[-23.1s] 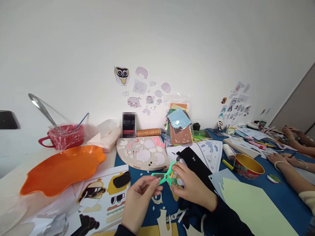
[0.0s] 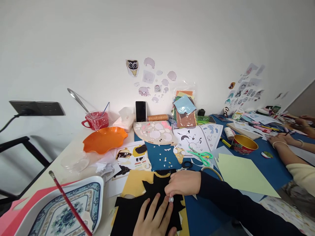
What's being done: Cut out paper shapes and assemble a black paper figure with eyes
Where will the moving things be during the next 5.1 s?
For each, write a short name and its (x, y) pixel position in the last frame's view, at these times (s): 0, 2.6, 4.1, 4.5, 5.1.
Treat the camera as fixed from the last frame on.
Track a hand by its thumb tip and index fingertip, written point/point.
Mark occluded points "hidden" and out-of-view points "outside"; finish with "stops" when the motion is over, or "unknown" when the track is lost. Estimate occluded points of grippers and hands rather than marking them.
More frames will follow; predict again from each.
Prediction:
round eye cutout with white back: (171, 199) (166, 220) (176, 217) (177, 213) hidden
right hand: (169, 197)/(172, 195) (169, 215)/(168, 221) (177, 208)/(179, 219) (179, 205)/(179, 213) (179, 207)/(175, 212)

